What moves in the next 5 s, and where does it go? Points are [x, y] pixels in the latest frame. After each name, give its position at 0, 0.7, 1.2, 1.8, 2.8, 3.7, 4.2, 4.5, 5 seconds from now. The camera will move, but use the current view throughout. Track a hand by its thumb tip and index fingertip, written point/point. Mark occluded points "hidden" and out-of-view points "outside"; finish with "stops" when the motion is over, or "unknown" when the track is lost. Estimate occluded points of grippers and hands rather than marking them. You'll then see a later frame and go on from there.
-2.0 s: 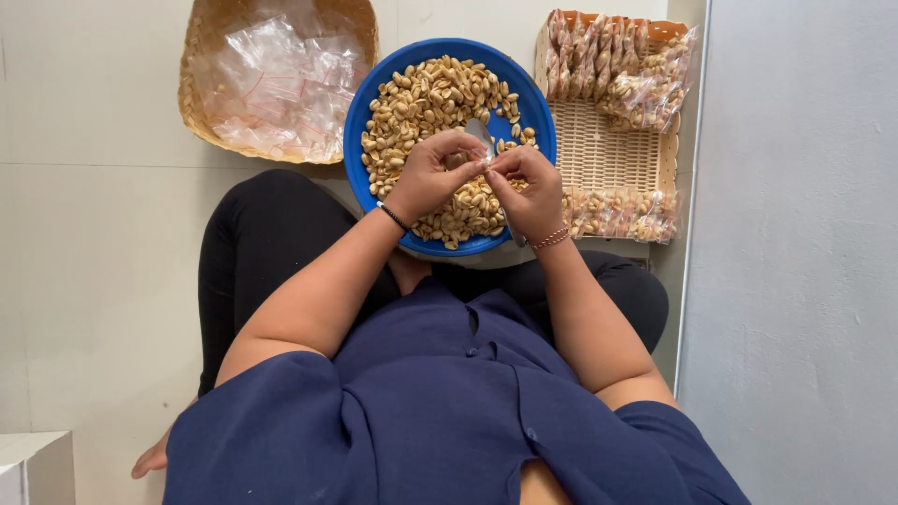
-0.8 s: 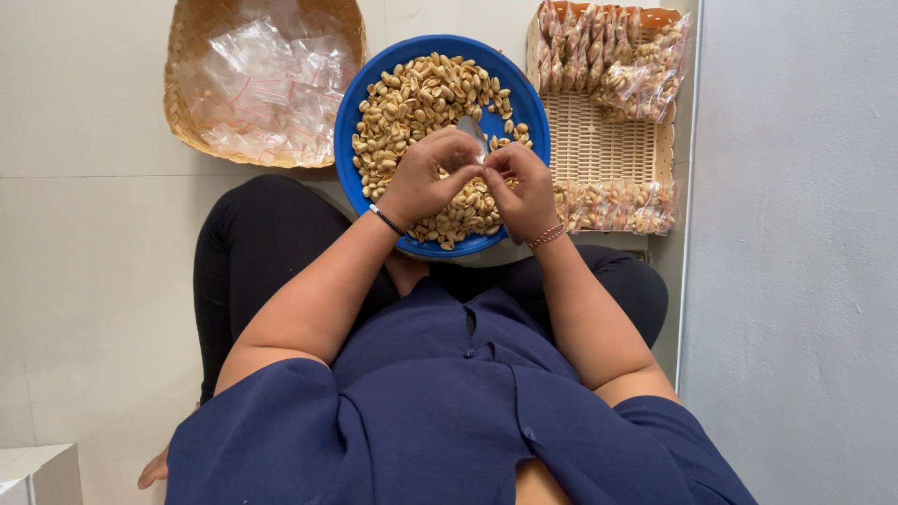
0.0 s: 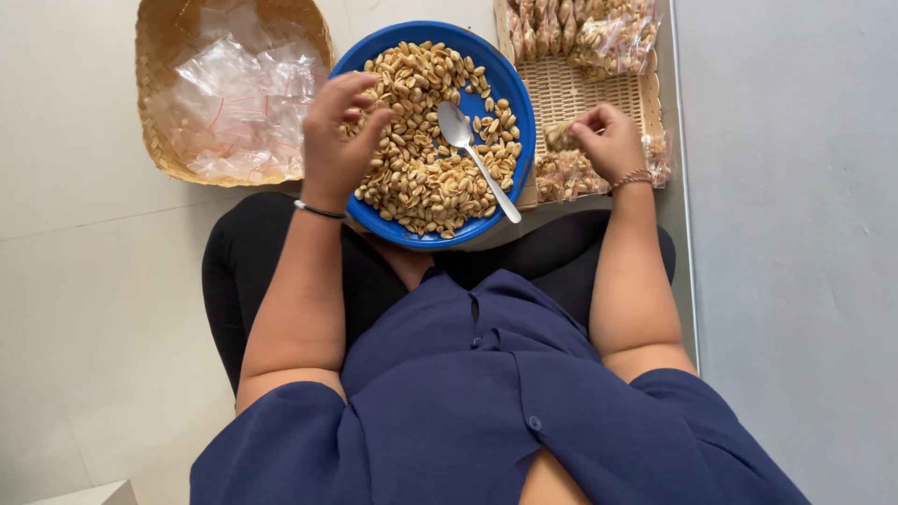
small clear zip bag: hidden hidden hidden [317, 123] [456, 158] [494, 145] [483, 149] [478, 144] [471, 163]
left hand: [389, 111]/[379, 80] [282, 75]/[263, 58] [277, 111]/[267, 108] [330, 138]/[316, 142] [439, 170]/[429, 165] [497, 175]/[494, 166] [481, 155]/[462, 165] [479, 154]/[464, 166] [485, 177]/[477, 123]
right hand: [573, 129]/[576, 128] [554, 155]/[545, 148] [548, 163]/[550, 166] [541, 145]/[541, 145] [474, 161]/[462, 153] [496, 152]/[503, 157] [485, 148]/[494, 154] [488, 150]/[478, 146] [486, 152]/[475, 156]

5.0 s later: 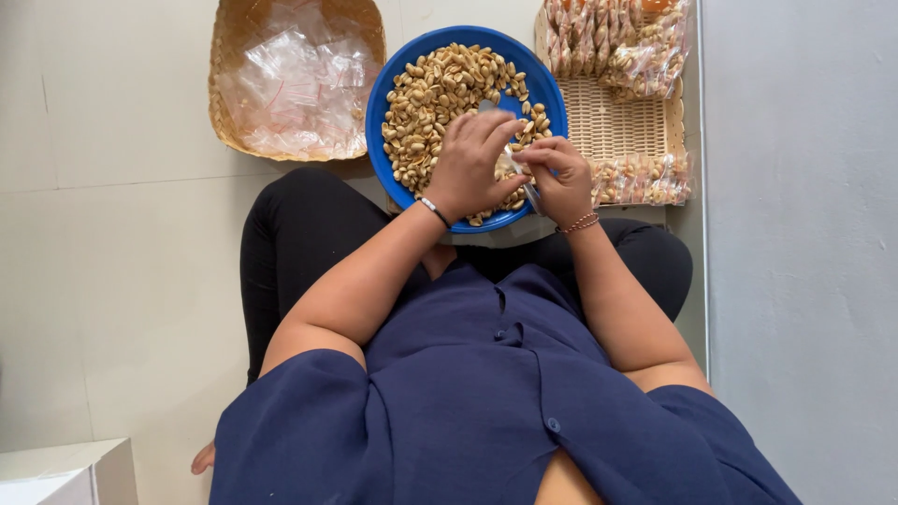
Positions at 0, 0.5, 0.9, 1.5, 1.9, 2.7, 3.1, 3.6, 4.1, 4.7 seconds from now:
metal spoon: [515, 159] [515, 159] [515, 159] [515, 159] [510, 159] [548, 145] [532, 141] [593, 134] [565, 129] [549, 136]
small clear zip bag: [512, 163] [513, 164] [512, 164] [500, 157] [437, 118] [430, 122] [441, 122] [460, 124] [477, 137] [492, 143]
left hand: [525, 178]/[524, 123] [517, 177]/[506, 165] [504, 181]/[513, 163] [509, 165]/[498, 151] [466, 118]/[447, 118] [472, 125]/[454, 127] [474, 130]/[455, 127] [480, 126]/[465, 124] [491, 143]/[483, 129] [494, 155]/[495, 135]
right hand: [528, 154]/[517, 156] [515, 164]/[502, 162] [503, 175]/[497, 176] [510, 165]/[511, 158] [528, 188]/[559, 192] [621, 130]/[609, 130] [567, 122]/[541, 131] [652, 115]/[617, 125] [624, 105]/[590, 121] [582, 118]/[571, 134]

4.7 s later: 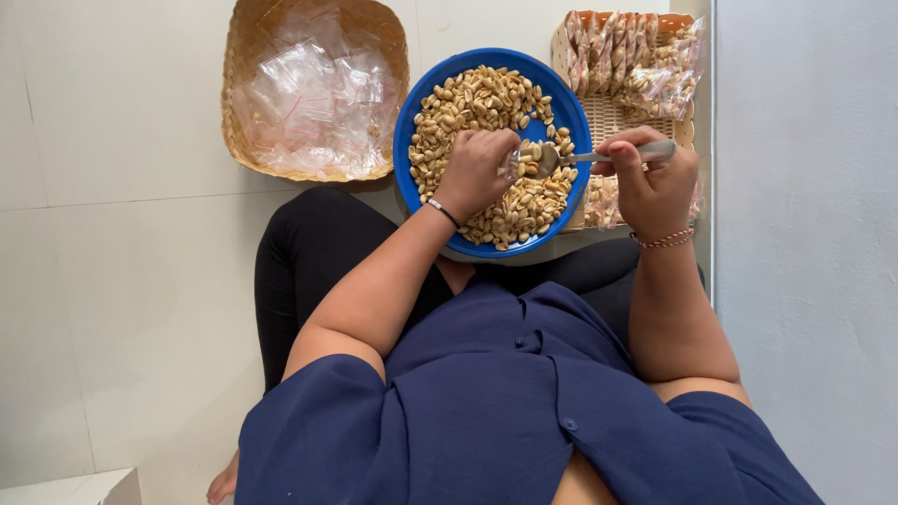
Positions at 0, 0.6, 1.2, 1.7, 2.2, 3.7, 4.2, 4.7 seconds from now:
metal spoon: [584, 159] [584, 160] [572, 174] [589, 186] [571, 197] [571, 164] [608, 148] [580, 150]
small clear zip bag: [512, 160] [514, 162] [510, 170] [506, 168] [508, 171] [492, 144] [503, 147] [512, 158]
left hand: [513, 171]/[516, 152] [521, 176]/[515, 153] [536, 186]/[525, 164] [538, 188]/[528, 174] [538, 194]/[528, 183] [519, 158]/[494, 145] [523, 161]/[499, 146] [525, 175]/[509, 152]
right hand: [615, 142]/[599, 156] [613, 142]/[601, 157] [593, 167]/[584, 174] [626, 207]/[609, 199] [594, 218]/[584, 207] [617, 145]/[589, 156] [679, 128]/[643, 142] [612, 127]/[594, 145]

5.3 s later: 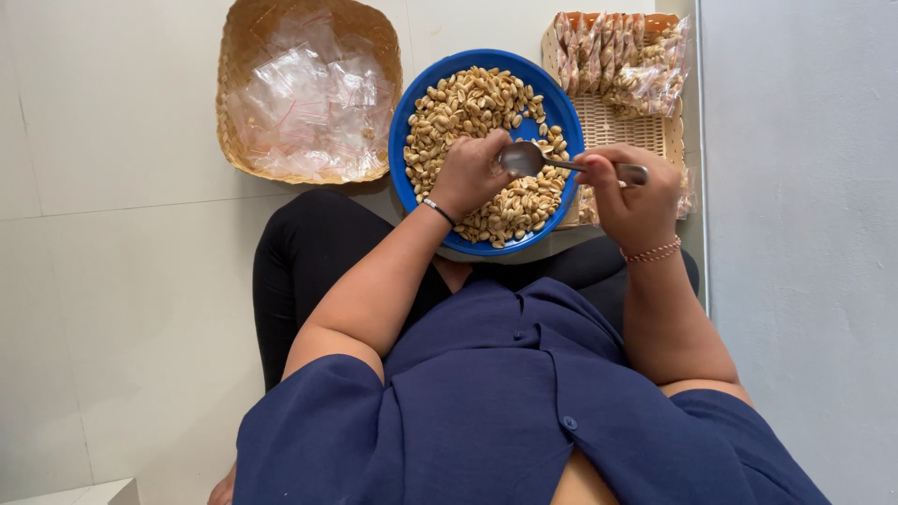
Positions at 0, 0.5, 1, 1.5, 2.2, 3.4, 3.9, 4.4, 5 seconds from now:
metal spoon: [564, 166] [558, 171] [600, 165] [570, 159] [599, 159] [585, 168] [558, 174] [573, 163] [530, 195]
small clear zip bag: [501, 163] [502, 162] [502, 157] [503, 155] [490, 156] [502, 161] [502, 161] [494, 150] [474, 161]
left hand: [522, 174]/[505, 152] [518, 168]/[508, 154] [517, 170]/[501, 151] [522, 173]/[505, 156] [514, 165]/[496, 146] [526, 171]/[512, 151] [513, 171]/[512, 151] [518, 162]/[505, 139] [449, 126]/[498, 102]
right hand: [589, 155]/[578, 164] [578, 166]/[563, 171] [631, 157]/[610, 173] [595, 149]/[578, 159] [652, 144]/[622, 155] [610, 172]/[594, 172] [572, 176]/[562, 179] [603, 163]/[591, 167] [560, 214]/[534, 204]

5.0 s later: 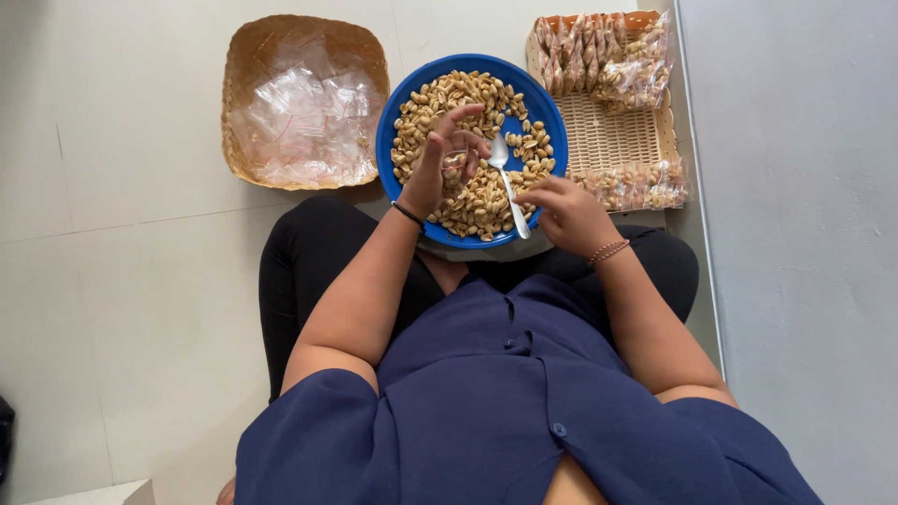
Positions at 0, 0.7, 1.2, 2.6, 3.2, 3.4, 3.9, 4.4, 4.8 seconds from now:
small clear zip bag: [456, 166] [482, 156] [482, 161] [483, 171] [490, 169] [489, 171] [489, 169] [477, 164] [487, 157]
left hand: [426, 133]/[477, 106] [492, 168]/[487, 149] [491, 177]/[485, 154] [488, 170]/[484, 163] [496, 176]/[491, 173] [496, 181]/[490, 173] [493, 171]/[493, 170] [473, 152]/[483, 145] [489, 172]/[487, 154]
right hand: [548, 212]/[520, 204] [493, 164]/[500, 155] [497, 165]/[493, 155] [495, 173]/[499, 174] [495, 178]/[497, 162] [497, 182]/[499, 180] [495, 177]/[500, 172] [509, 164]/[494, 131] [506, 150]/[503, 146]

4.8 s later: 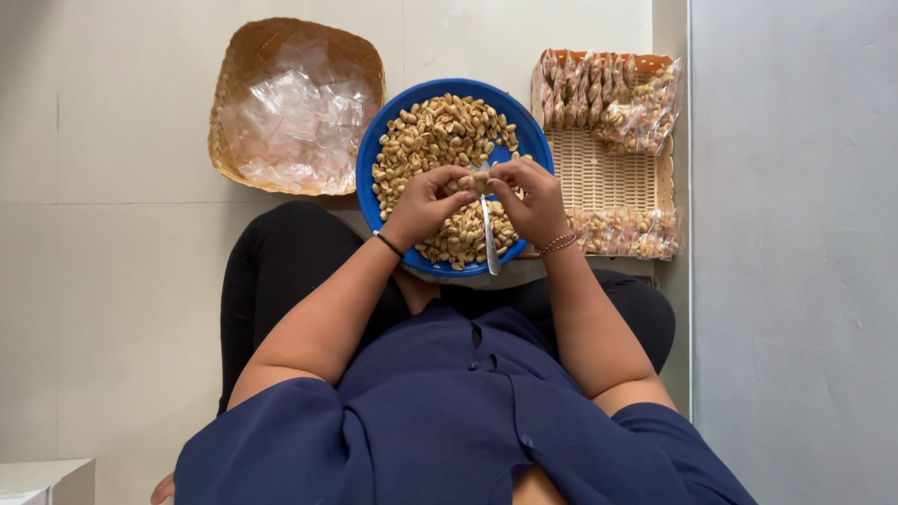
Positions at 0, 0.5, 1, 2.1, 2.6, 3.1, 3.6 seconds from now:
small clear zip bag: [471, 184] [477, 191] [667, 178] [656, 211] [654, 205] stops
left hand: [473, 198]/[474, 181] [482, 209]/[480, 179] [442, 398]/[498, 346] [375, 463]/[418, 387] [343, 449]/[385, 374] [283, 323]/[331, 275] [381, 120]/[371, 90]
right hand: [489, 179]/[487, 175] [480, 198]/[491, 183] [676, 180]/[682, 179] [672, 210]/[676, 211] [665, 197]/[681, 185] [647, 192]/[653, 184] [640, 198]/[641, 192]

